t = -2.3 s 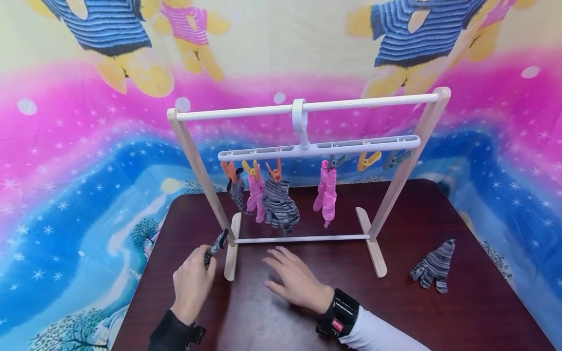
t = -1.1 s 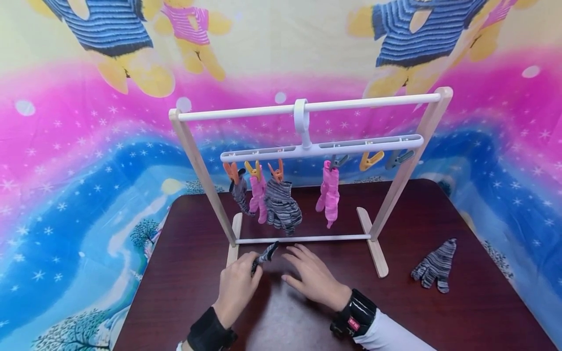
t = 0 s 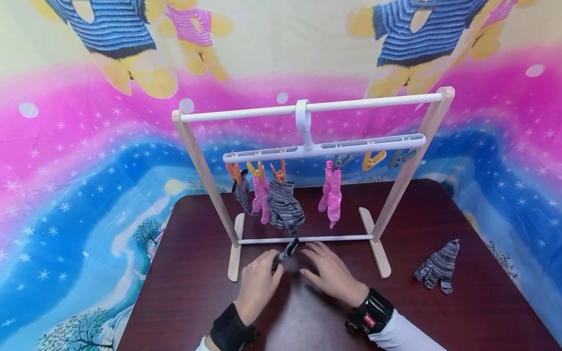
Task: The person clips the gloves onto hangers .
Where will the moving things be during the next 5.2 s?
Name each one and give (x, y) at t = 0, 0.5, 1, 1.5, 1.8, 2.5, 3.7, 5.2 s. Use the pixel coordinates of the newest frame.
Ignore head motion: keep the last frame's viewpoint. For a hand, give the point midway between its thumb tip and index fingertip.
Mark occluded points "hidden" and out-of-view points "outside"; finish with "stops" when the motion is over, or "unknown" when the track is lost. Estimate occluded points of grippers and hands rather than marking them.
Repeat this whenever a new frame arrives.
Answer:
grey striped knit glove: (287, 252) (293, 251) (308, 250) (324, 252) (331, 253) (336, 250) (344, 231) (341, 217)
left hand: (283, 261) (291, 261) (308, 260) (322, 264) (329, 263) (342, 252) (350, 231) (348, 216)
right hand: (304, 261) (318, 256) (330, 249) (341, 239) (346, 234) (356, 215) (366, 188) (371, 153)

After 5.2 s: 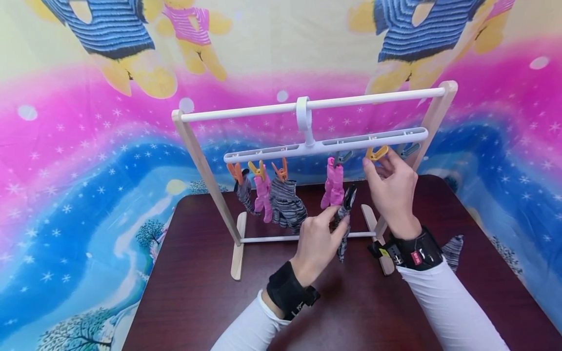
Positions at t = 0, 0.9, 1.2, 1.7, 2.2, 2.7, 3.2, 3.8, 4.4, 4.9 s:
grey striped knit glove: (344, 214) (354, 202) (356, 200) (353, 195) (350, 195) (347, 193) (349, 191) stops
left hand: (351, 213) (360, 206) (360, 204) (356, 202) (353, 199) (350, 196) (353, 194) (352, 192) (356, 192) (357, 192)
right hand: (373, 150) (374, 148) (373, 151) (370, 151) (368, 154) (363, 161) stops

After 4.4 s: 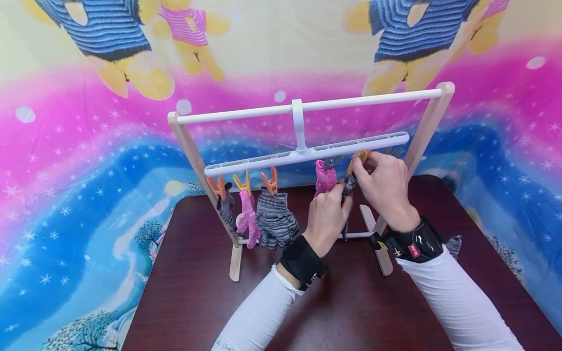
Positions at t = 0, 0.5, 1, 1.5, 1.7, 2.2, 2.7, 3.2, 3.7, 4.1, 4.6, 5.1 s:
left hand: (353, 192) (354, 193) (355, 192) (355, 194) (355, 194) (354, 194) (354, 194) (354, 195) (354, 198) (352, 198) (351, 202) (348, 206)
right hand: (359, 160) (358, 161) (357, 159) (357, 159) (357, 160) (358, 156) (357, 161) (359, 161) (362, 165) (367, 170) (367, 177) (367, 185)

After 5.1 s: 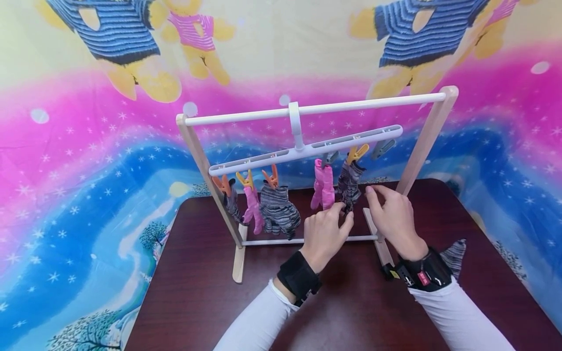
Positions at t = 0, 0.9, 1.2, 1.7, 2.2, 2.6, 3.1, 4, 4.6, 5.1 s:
grey striped knit glove: (454, 257) (454, 257) (454, 257) (454, 257) (454, 257) (454, 257) (454, 257) (445, 271) (453, 268) (455, 267)
left hand: (351, 210) (347, 222) (345, 226) (342, 231) (346, 239) (353, 246) (363, 259) (377, 273) stops
right hand: (371, 188) (368, 208) (367, 214) (365, 226) (369, 234) (379, 236) (400, 238) (449, 250) (462, 256) (463, 261)

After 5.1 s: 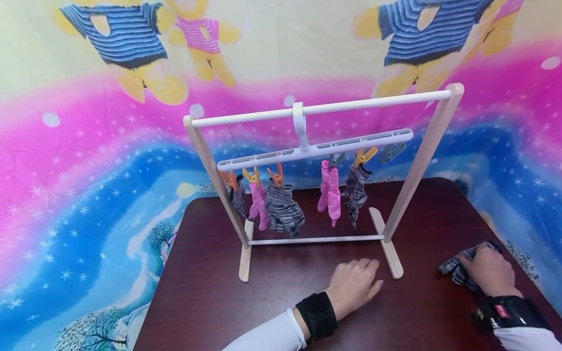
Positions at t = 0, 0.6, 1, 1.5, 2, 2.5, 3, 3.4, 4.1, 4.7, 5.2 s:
grey striped knit glove: (460, 267) (459, 267) (452, 259) (440, 243) (427, 240) (418, 237) (414, 235) (415, 233) (416, 232) (412, 230) (407, 232)
left hand: (382, 275) (380, 276) (379, 275) (379, 266) (380, 255) (382, 241) (387, 232) (393, 223) (398, 208) (401, 195) (400, 186)
right hand: (472, 262) (468, 257) (460, 249) (446, 238) (434, 237) (424, 233) (419, 231) (419, 230) (420, 230) (418, 227) (413, 227)

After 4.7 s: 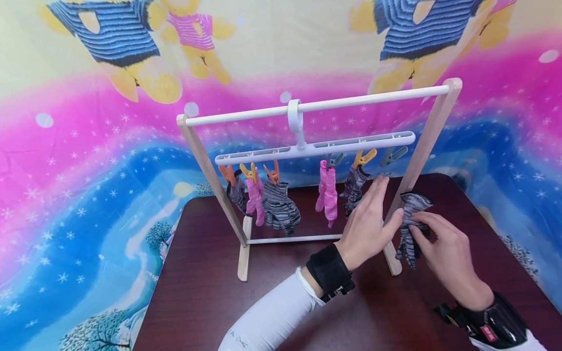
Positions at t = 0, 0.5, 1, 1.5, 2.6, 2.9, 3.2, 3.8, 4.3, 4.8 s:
grey striped knit glove: (409, 227) (405, 229) (402, 232) (402, 232) (395, 233) (394, 233) (393, 233) (392, 233) (392, 232) (398, 230)
left hand: (398, 192) (397, 183) (398, 170) (400, 164) (406, 177) (405, 179) (401, 181) (397, 182) stops
right hand: (416, 224) (411, 224) (408, 224) (408, 225) (401, 230) (399, 230) (398, 229) (398, 228) (399, 225) (407, 223)

